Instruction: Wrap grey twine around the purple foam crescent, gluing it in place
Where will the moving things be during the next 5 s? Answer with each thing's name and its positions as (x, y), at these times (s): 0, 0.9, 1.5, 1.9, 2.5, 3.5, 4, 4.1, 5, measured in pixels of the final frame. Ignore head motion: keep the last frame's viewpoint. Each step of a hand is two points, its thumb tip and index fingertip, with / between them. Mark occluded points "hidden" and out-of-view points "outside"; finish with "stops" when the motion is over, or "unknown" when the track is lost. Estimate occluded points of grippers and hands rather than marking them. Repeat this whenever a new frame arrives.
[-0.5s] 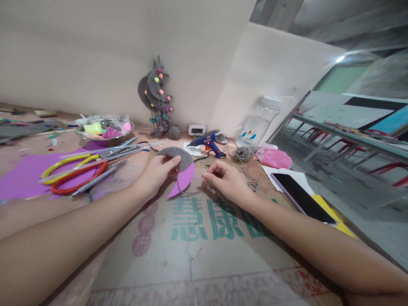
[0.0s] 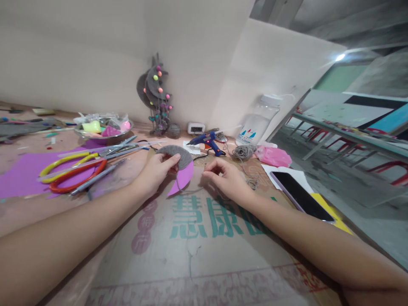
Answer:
purple foam crescent partly wrapped in grey twine: (185, 164) (185, 166) (190, 171) (191, 172) (192, 173) (191, 171) (192, 173) (192, 174) (198, 175)
grey twine strand: (203, 173) (201, 171) (204, 167) (206, 165) (206, 165) (201, 171) (203, 170) (203, 169) (205, 167)
left hand: (184, 155)/(181, 161) (184, 156)/(180, 163) (190, 163)/(189, 166) (190, 165)/(188, 171) (193, 167)/(187, 174) (191, 162)/(186, 167) (192, 166)/(188, 171) (191, 166)/(188, 172) (193, 163)/(189, 177)
right hand: (204, 172)/(207, 175) (203, 171)/(204, 175) (206, 167)/(206, 169) (207, 164)/(207, 167) (207, 163)/(207, 166) (201, 172)/(202, 169) (203, 170)/(204, 172) (203, 169)/(203, 172) (204, 166)/(204, 172)

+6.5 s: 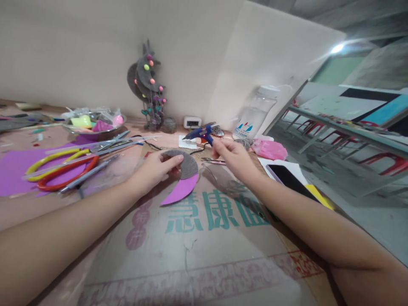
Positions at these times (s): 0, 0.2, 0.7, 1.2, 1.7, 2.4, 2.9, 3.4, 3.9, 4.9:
purple foam crescent partly wrapped in grey twine: (189, 171) (188, 171) (190, 173) (188, 173) (187, 176) (186, 177) stops
small thread snips: (214, 162) (214, 162) (212, 159) (207, 155) (194, 174) (193, 174) (192, 177) (192, 178) (194, 175) (190, 179)
grey twine strand: (212, 146) (221, 151) (209, 175) (209, 175) hidden hidden hidden hidden hidden hidden
left hand: (184, 158)/(180, 165) (183, 157)/(179, 165) (186, 160)/(181, 166) (184, 159)/(183, 162) (185, 162)/(185, 165) (184, 163)/(185, 167) (185, 165)/(185, 169) stops
right hand: (213, 143)/(213, 157) (222, 144)/(236, 149) (211, 161)/(208, 159) (213, 156)/(205, 151) (202, 174)/(192, 171) (198, 177)/(191, 170) (194, 181)/(193, 174) (194, 181)/(193, 175) (197, 176)/(195, 171) (195, 182)/(194, 177)

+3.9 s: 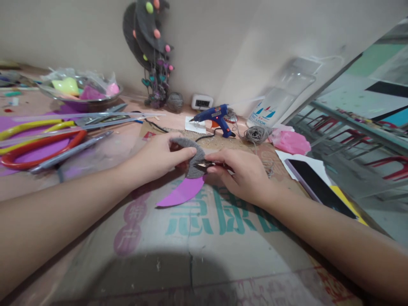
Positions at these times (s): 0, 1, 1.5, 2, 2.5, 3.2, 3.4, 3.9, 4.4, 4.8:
right hand: (210, 166)/(206, 160) (205, 173)/(204, 167) (209, 170)/(205, 163) (206, 172)/(203, 166) (205, 174)/(204, 168) (205, 174)/(202, 167) (205, 174)/(202, 167) (206, 172)/(204, 164) (206, 174)/(204, 167) (205, 175)/(203, 168)

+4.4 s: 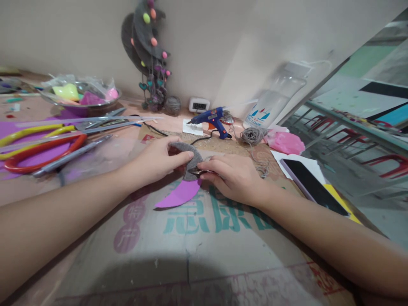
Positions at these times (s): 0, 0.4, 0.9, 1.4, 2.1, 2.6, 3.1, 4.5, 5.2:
purple foam crescent partly wrapped in grey twine: (193, 171) (192, 172) (193, 171) (192, 172) (195, 165) (195, 160) stops
small thread snips: (198, 172) (197, 172) (196, 172) (195, 172) (225, 137) (213, 141) stops
left hand: (192, 154)/(188, 158) (192, 155)/(187, 159) (192, 155)/(187, 158) (190, 156)/(187, 159) (193, 148)/(188, 151) (192, 139)/(188, 146) (194, 144)/(188, 154) stops
right hand: (202, 174)/(200, 168) (202, 176)/(200, 169) (202, 176)/(200, 170) (200, 176)/(198, 170) (223, 143)/(219, 130) (208, 155)/(201, 156) (203, 163)/(203, 164) (204, 162)/(202, 160) (202, 163)/(201, 162)

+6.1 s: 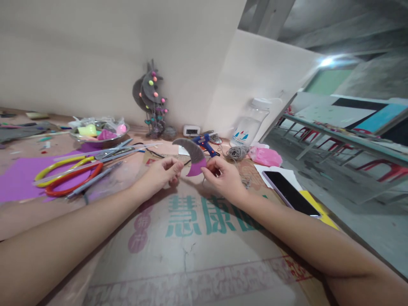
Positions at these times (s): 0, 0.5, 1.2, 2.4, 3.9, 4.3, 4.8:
purple foam crescent partly wrapped in grey twine: (197, 158) (186, 163) (187, 162) (184, 163) stops
blue hot glue gun: (203, 142) (203, 142) (202, 142) (231, 150) (215, 179) stops
right hand: (203, 168)/(207, 173) (199, 176)/(199, 175) (214, 155)/(215, 144) (223, 158)/(220, 161) (206, 185)/(209, 182) (206, 186)/(210, 183) (207, 183)/(210, 178)

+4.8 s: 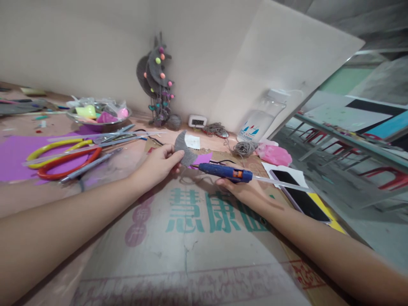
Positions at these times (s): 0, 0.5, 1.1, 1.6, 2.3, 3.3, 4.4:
blue hot glue gun: (224, 173) (226, 170) (228, 167) (228, 166) (255, 135) (207, 135) (211, 133)
left hand: (187, 152)/(182, 159) (186, 152)/(182, 159) (185, 152)/(182, 160) (187, 153)/(182, 160) (186, 150)/(181, 157) (186, 149)/(179, 155) (197, 174)/(188, 162)
right hand: (213, 178)/(216, 173) (215, 177)/(221, 176) (217, 172)/(226, 174) (220, 169)/(224, 172) (244, 139)/(233, 146) (222, 142)/(222, 148) (211, 155)/(213, 164)

